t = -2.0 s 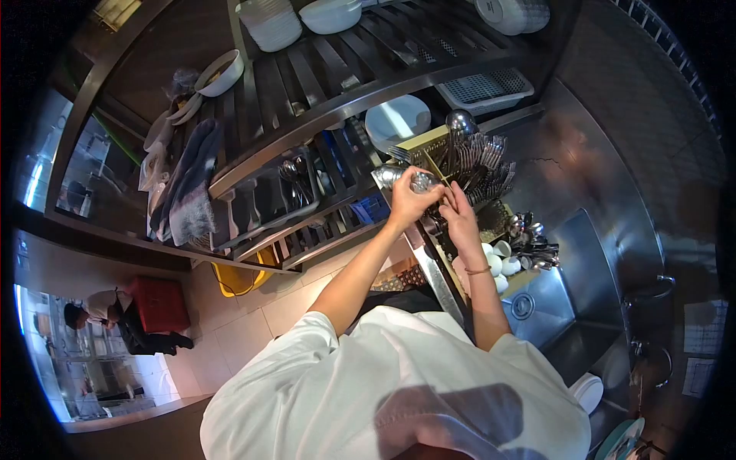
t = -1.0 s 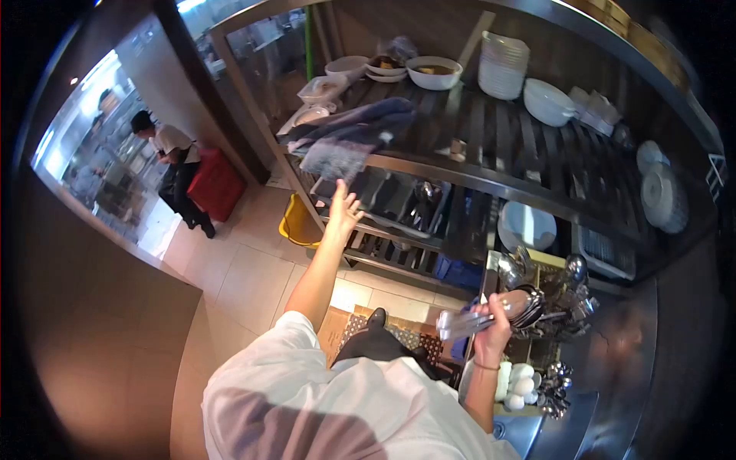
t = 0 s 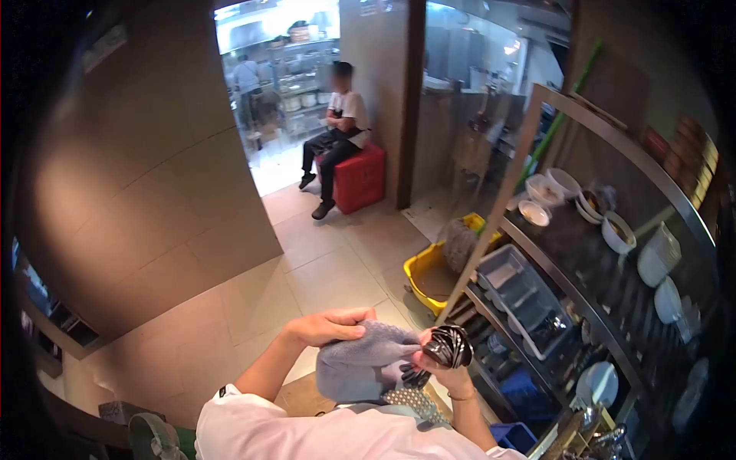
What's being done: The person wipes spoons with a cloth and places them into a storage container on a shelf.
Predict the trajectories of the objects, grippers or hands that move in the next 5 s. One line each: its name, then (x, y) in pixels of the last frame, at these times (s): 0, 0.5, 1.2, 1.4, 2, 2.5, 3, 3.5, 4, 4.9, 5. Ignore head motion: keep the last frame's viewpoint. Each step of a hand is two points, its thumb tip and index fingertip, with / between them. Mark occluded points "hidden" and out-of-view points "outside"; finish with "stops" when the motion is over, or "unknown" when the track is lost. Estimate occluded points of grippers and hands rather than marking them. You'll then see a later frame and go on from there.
bunch of metal spoons: (443, 351) (369, 301) (409, 258) (411, 257) (406, 243) (281, 174) (166, 324) (157, 356) (266, 288) (400, 262) (406, 270)
gray cloth: (366, 361) (311, 346) (330, 296) (369, 300) (411, 295) (311, 274) (311, 313) (327, 322) (379, 294) (423, 297) (415, 311)
left hand: (369, 328)/(371, 336) (316, 332)/(326, 335) (358, 270)/(359, 272) (402, 272)/(400, 275) (419, 273)/(414, 265) (298, 191)/(303, 176) (178, 338)/(170, 330) (169, 377)/(162, 367) (269, 287)/(274, 279) (394, 270)/(401, 273) (397, 277)/(405, 281)
right hand: (415, 356)/(426, 347) (348, 299)/(358, 275) (392, 255)/(395, 242) (400, 264)/(394, 255) (410, 244)/(394, 241) (394, 285)/(389, 278) (402, 248)/(395, 252) (420, 215)/(419, 222) (407, 252)/(405, 257) (429, 284)/(440, 278) (416, 288)/(425, 283)

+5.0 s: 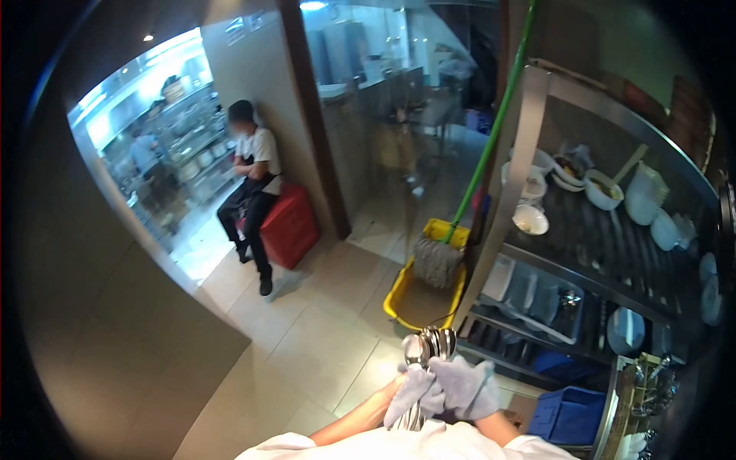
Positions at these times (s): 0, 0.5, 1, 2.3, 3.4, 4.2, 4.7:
bunch of metal spoons: (423, 362) (424, 366) (357, 397) (310, 412) (302, 419) (289, 388) (357, 386)
gray cloth: (449, 389) (450, 386) (386, 395) (332, 392) (330, 402) (364, 360) (402, 372)
metal spoon: hidden hidden hidden (295, 388) (287, 397) (311, 347) (379, 383)
left hand: (420, 378)/(428, 373) (424, 383)/(432, 376) (365, 410)/(369, 399) (322, 418)/(326, 408) (320, 423)/(324, 414) (307, 393)/(311, 388) (369, 396)/(376, 388)
right hand: (443, 374)/(447, 360) (431, 357)/(432, 346) (354, 382)/(348, 381) (296, 387)/(283, 374) (291, 390)/(282, 383) (328, 357)/(326, 351) (389, 352)/(379, 334)

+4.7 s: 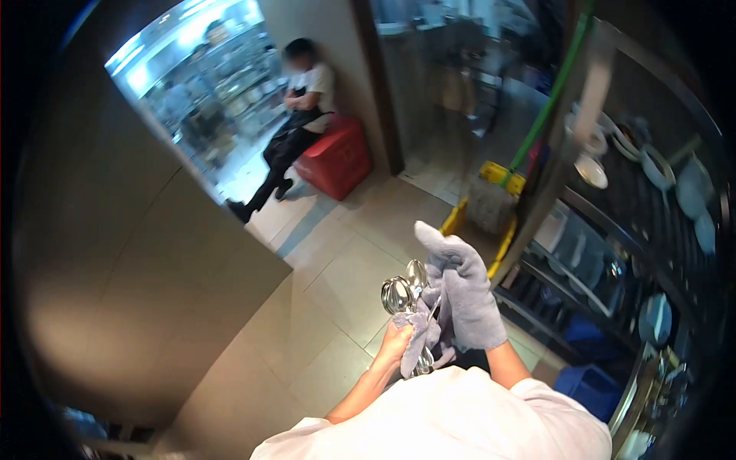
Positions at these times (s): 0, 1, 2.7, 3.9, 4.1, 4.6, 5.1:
bunch of metal spoons: (406, 310) (564, 296) (572, 278) (556, 269) (551, 273) (557, 278) (556, 282)
gray cloth: (458, 297) (574, 326) (598, 295) (583, 282) (585, 278) (590, 289) (587, 301)
metal spoon: (437, 302) (587, 291) hidden hidden hidden hidden hidden
metal spoon: hidden hidden hidden (582, 249) (579, 252) (580, 267) hidden
left hand: (416, 323)/(425, 315) (569, 311)/(568, 311) (573, 287)/(568, 288) (563, 279)/(564, 280) (559, 281)/(562, 280) (563, 289)/(564, 288) (560, 290)/(560, 291)
right hand: (451, 269)/(445, 247) (575, 306)/(576, 308) (605, 275)/(603, 272) (577, 260)/(578, 264) (586, 258)/(586, 262) (593, 258)/(592, 259) (587, 304)/(591, 296)

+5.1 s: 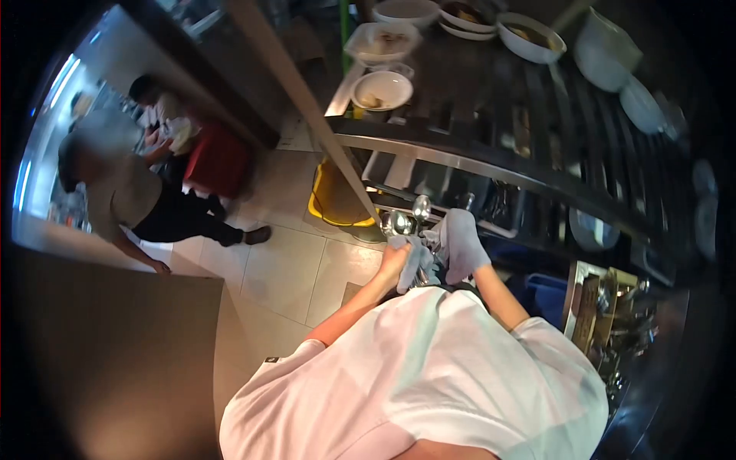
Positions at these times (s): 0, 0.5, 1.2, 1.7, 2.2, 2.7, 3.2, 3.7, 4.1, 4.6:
bunch of metal spoons: (405, 235) (415, 228) (415, 227) (420, 226) (426, 218) (422, 224) (427, 223) (418, 213) (418, 218) (425, 210)
gray cloth: (454, 246) (448, 244) (446, 249) (448, 246) (447, 244) (459, 241) (477, 229) (464, 223) (462, 232) (450, 234)
metal spoon: (421, 213) (439, 205) (455, 205) hidden hidden hidden hidden hidden hidden hidden
left hand: (412, 242)/(416, 242) (421, 238)/(427, 236) (424, 239)/(429, 239) (425, 235)/(433, 236) (431, 233)/(436, 232) (431, 240)/(435, 237) (435, 238)/(441, 237) (421, 229)/(427, 229) (418, 227)/(426, 230) (430, 225)/(437, 225)
right hand: (453, 252)/(456, 241) (436, 219)/(430, 219) (445, 228)/(445, 230) (447, 230)/(443, 227) (436, 226)/(431, 223) (447, 222)/(449, 222) (464, 207)/(465, 212) (447, 204)/(452, 209) (456, 219)/(455, 215) (430, 219)/(432, 219)

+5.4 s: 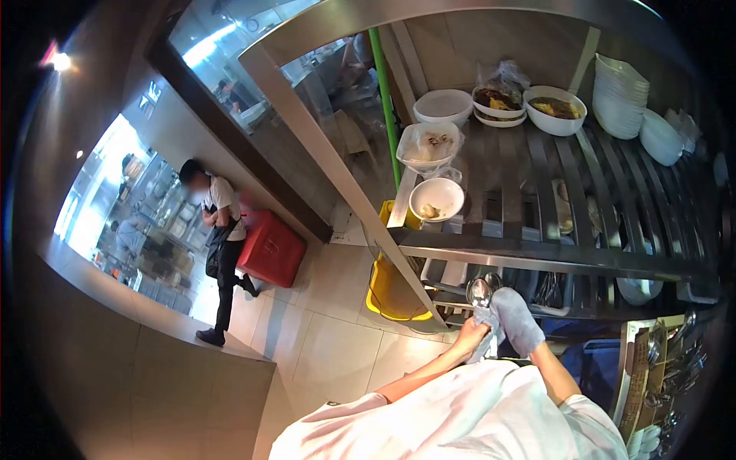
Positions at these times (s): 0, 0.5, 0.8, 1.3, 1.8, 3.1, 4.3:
metal spoon: (493, 284) (515, 279) (519, 282) hidden hidden hidden hidden
left hand: (492, 321)/(495, 322) (483, 321)/(487, 319) (483, 324)/(487, 322) (491, 326)/(494, 324) (485, 327)/(490, 323) (491, 313)/(492, 311) (475, 327)/(481, 324)
right hand: (498, 305)/(498, 303) (503, 305)/(503, 300) (513, 293)/(515, 288) (506, 300)/(507, 300) (501, 305)/(500, 309) (509, 296)/(509, 294) (505, 311)/(508, 306)

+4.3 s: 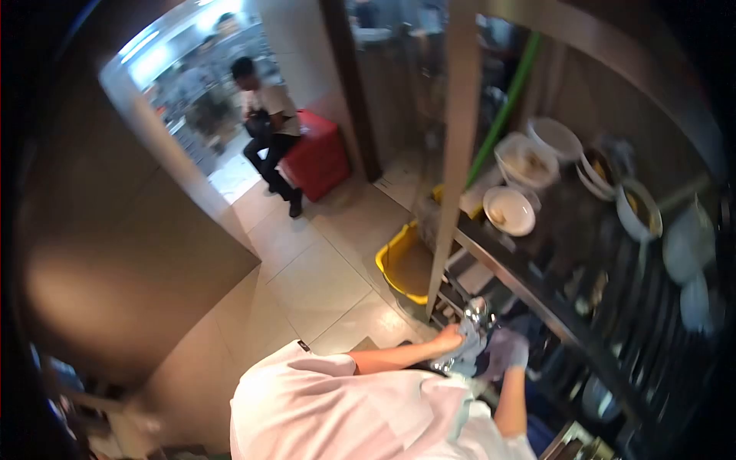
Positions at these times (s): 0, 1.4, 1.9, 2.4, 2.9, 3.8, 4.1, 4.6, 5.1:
gray cloth: (495, 351) (498, 349) (475, 358) (485, 356) (491, 353) (506, 349) (499, 347) (502, 349) (493, 353)
right hand: (496, 339)/(500, 336) (498, 324)/(497, 327) (478, 329)/(471, 331) (485, 321)/(484, 320) (493, 320)/(492, 318) (509, 329)/(508, 328) (497, 328)/(496, 324) (513, 329)/(512, 331) (488, 343)/(492, 335)

